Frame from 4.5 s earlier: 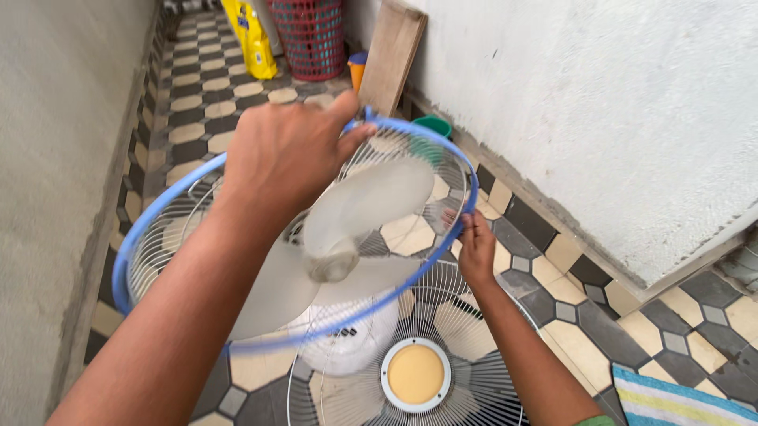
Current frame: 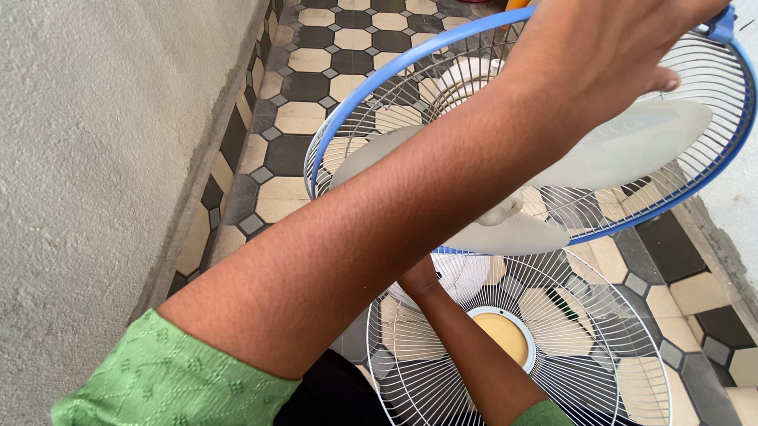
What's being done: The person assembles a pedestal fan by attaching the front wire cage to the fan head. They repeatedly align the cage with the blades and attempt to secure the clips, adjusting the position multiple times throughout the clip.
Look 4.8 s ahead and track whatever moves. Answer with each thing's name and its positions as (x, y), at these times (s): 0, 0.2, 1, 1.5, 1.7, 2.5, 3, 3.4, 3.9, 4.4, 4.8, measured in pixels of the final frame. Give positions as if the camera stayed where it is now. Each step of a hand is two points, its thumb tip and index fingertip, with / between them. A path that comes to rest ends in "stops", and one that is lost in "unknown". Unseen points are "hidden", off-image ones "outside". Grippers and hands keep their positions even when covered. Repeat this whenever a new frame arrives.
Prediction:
blue plastic fan guard ring: (533, 128) (534, 128) (536, 147) (469, 288) (501, 149) (472, 186) (488, 193) (483, 196) (478, 172) (500, 167) (496, 175)
right hand: (382, 251)/(386, 243) (387, 251)/(389, 248) (390, 255)/(392, 250) (390, 260)/(392, 251) (395, 280)/(388, 263) (687, 104)/(687, 67) (711, 98)/(708, 45) (686, 113)/(685, 71) (693, 111)/(697, 75) (715, 106)/(722, 76) (716, 120)/(718, 94)

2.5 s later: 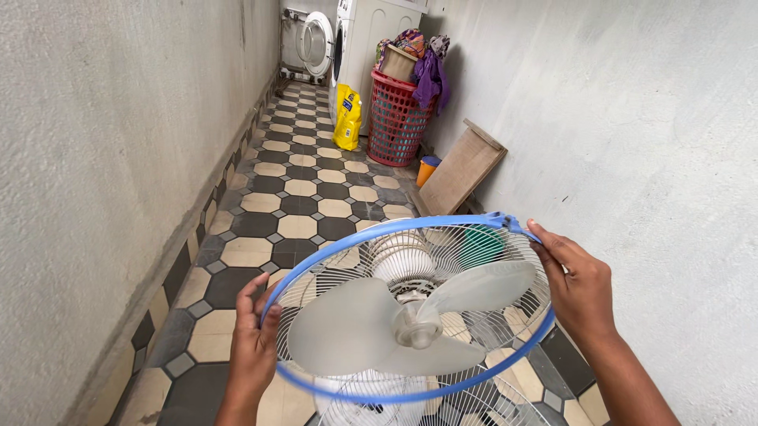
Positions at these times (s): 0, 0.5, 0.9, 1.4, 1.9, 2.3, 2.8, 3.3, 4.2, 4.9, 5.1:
blue plastic fan guard ring: (409, 308) (420, 313) (418, 315) (412, 296) (428, 292) (426, 298) (438, 287) (440, 281) (436, 278) (427, 271) (422, 261)
left hand: (274, 301)/(267, 277) (277, 294)/(276, 272) (273, 298)/(272, 279) (276, 301)/(274, 282) (276, 305)/(272, 289) (275, 307)/(274, 289) (271, 313)/(267, 293) (296, 341)/(300, 337) (347, 362)/(345, 357) (371, 374)/(363, 368) (389, 371)/(382, 364)
right hand: (533, 248)/(527, 226) (545, 244)/(533, 215) (535, 252)/(526, 228) (539, 251)/(534, 230) (550, 248)/(548, 231) (554, 257)/(550, 241) (571, 285)/(574, 263) (542, 327)/(547, 307) (501, 343)/(494, 347) (502, 349)/(495, 359) (498, 342)/(493, 352)

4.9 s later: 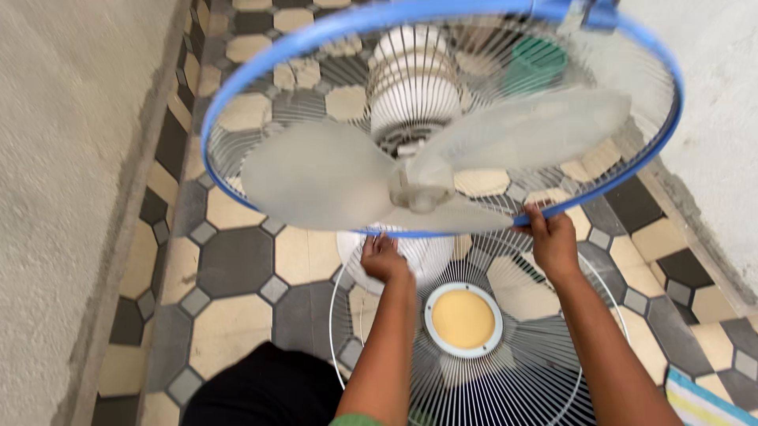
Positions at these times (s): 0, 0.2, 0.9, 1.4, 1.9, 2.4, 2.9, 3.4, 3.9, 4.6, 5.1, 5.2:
blue plastic fan guard ring: (443, 118) (436, 105) (405, 119) (388, 124) (384, 136) (382, 141) (346, 149) (376, 125) (431, 290) outside outside outside
left hand: (383, 237)/(375, 231) (402, 233)/(395, 227) (426, 222)/(422, 222) (438, 229)/(432, 220) (434, 230)/(427, 220) (440, 232)/(433, 223) (437, 239)/(430, 227) (446, 277)/(440, 272) (446, 302)/(401, 152) outside outside outside
right hand: (531, 208)/(522, 218) (528, 200)/(520, 211) (526, 187)/(519, 201) (524, 193)/(517, 207) (512, 206)/(505, 218) (464, 222)/(461, 220) (458, 224)/(460, 219) (497, 231)/(489, 226) (536, 289)/(516, 287) outside outside outside

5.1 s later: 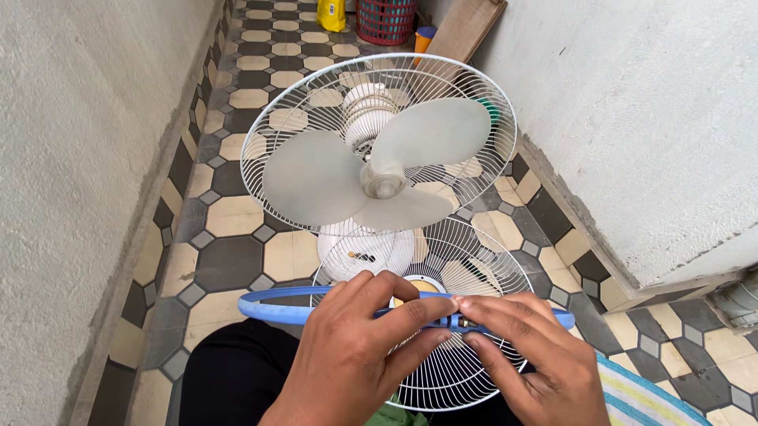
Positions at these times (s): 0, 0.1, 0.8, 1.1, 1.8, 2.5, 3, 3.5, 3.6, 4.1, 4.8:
blue plastic fan guard ring: (405, 310) (405, 311) (402, 315) (392, 314) (386, 312) (383, 309) (375, 309) (372, 304) (372, 302) (372, 307) (378, 310)
left hand: (445, 339)/(447, 302) (449, 344)/(450, 307) (450, 352)/(451, 318) (449, 351)/(449, 319) (459, 355)/(453, 324) (456, 354)/(450, 327) (456, 354)/(454, 322) (457, 360)/(460, 331) stops
right hand: (469, 341)/(467, 303) (468, 346)/(470, 310) (479, 349)/(473, 327) (478, 346)/(480, 325) (483, 342)/(490, 326) (483, 348)/(487, 315) (485, 341)/(485, 320) (484, 352)/(486, 338) (484, 358)/(485, 338) (497, 357)/(487, 328) (483, 359)/(477, 330)

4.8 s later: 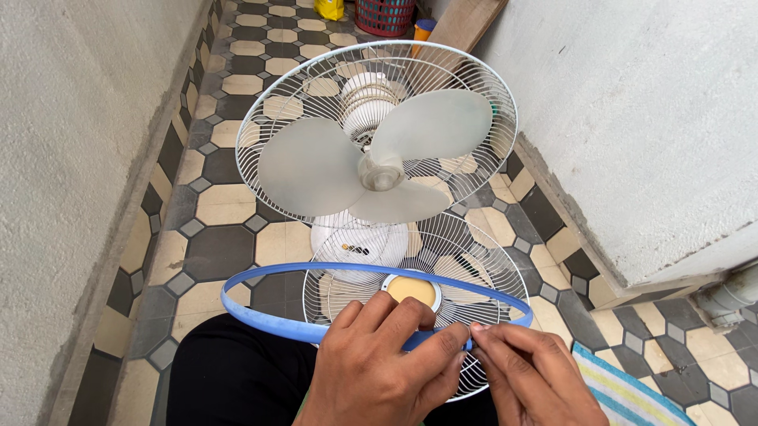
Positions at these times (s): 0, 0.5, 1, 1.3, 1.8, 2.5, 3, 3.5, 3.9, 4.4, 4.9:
blue plastic fan guard ring: (377, 304) (393, 302) (406, 302) (411, 305) (410, 308) (396, 309) (399, 312) (400, 310) (401, 311) (407, 261) (389, 129)
left hand: (461, 360)/(461, 330) (455, 357)/(464, 327) (446, 362)/(455, 334) (443, 364)/(453, 337) (446, 366)/(458, 337) (450, 373)/(460, 345) (453, 375)/(462, 347) (455, 375)/(463, 346) (452, 373)/(463, 346) (419, 271)/(426, 224) (341, 66)/(347, 45)
right hand: (481, 354)/(477, 326) (468, 364)/(474, 344) (472, 365)/(491, 342) (482, 371)/(511, 355) (479, 363)/(519, 387) (471, 383)/(511, 368) (476, 388)/(518, 366) (478, 386)/(519, 360) (481, 382)/(517, 353) (505, 267)/(496, 241) (499, 80)/(483, 61)

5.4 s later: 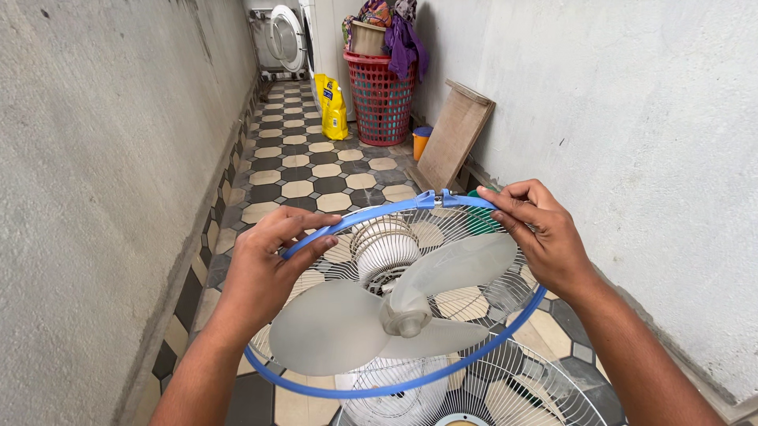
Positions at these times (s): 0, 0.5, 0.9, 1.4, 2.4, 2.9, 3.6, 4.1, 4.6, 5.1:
blue plastic fan guard ring: (397, 295) (403, 288) (414, 266) (416, 251) (410, 247) (409, 248) (398, 251) (433, 401) (391, 312) (386, 293)
left hand: (332, 244)/(336, 220) (255, 294)/(250, 266) (259, 338)/(251, 321) (318, 364)/(310, 349) (382, 352)/(376, 346) (396, 352)/(385, 352) (428, 356)/(421, 349) (436, 390)/(428, 412) (395, 319)/(337, 209) (239, 204)/(298, 211)
right hand: (497, 215)/(479, 193) (544, 252)/(542, 230) (554, 280)/(552, 260) (508, 333)/(505, 320) (474, 337)/(471, 326) (470, 333)/(469, 327) (471, 338)/(466, 335) (489, 347)/(488, 340) (502, 345)/(502, 339) (502, 335)/(502, 329)

